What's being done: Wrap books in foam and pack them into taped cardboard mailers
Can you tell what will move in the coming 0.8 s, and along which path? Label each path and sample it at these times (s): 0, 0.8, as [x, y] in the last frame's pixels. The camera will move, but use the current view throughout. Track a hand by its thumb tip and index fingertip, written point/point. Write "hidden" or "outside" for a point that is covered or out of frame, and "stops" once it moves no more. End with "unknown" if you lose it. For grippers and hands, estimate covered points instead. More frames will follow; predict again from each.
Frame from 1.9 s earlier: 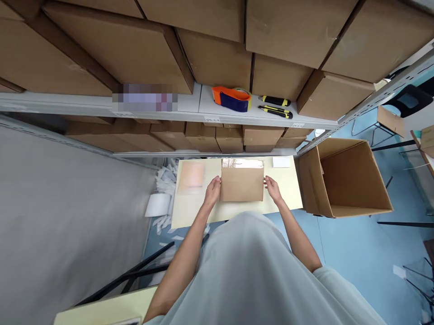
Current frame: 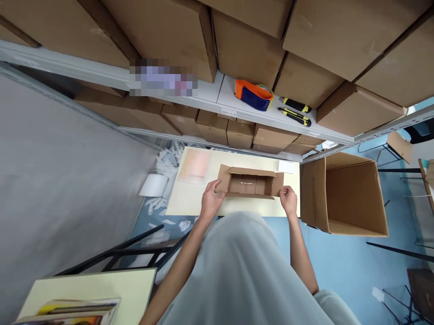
small brown cardboard mailer box: [250, 183] [242, 184]
left hand: [224, 190]/[222, 180] [176, 182]/[175, 177]
right hand: [282, 191]/[281, 190] [196, 178]/[198, 171]

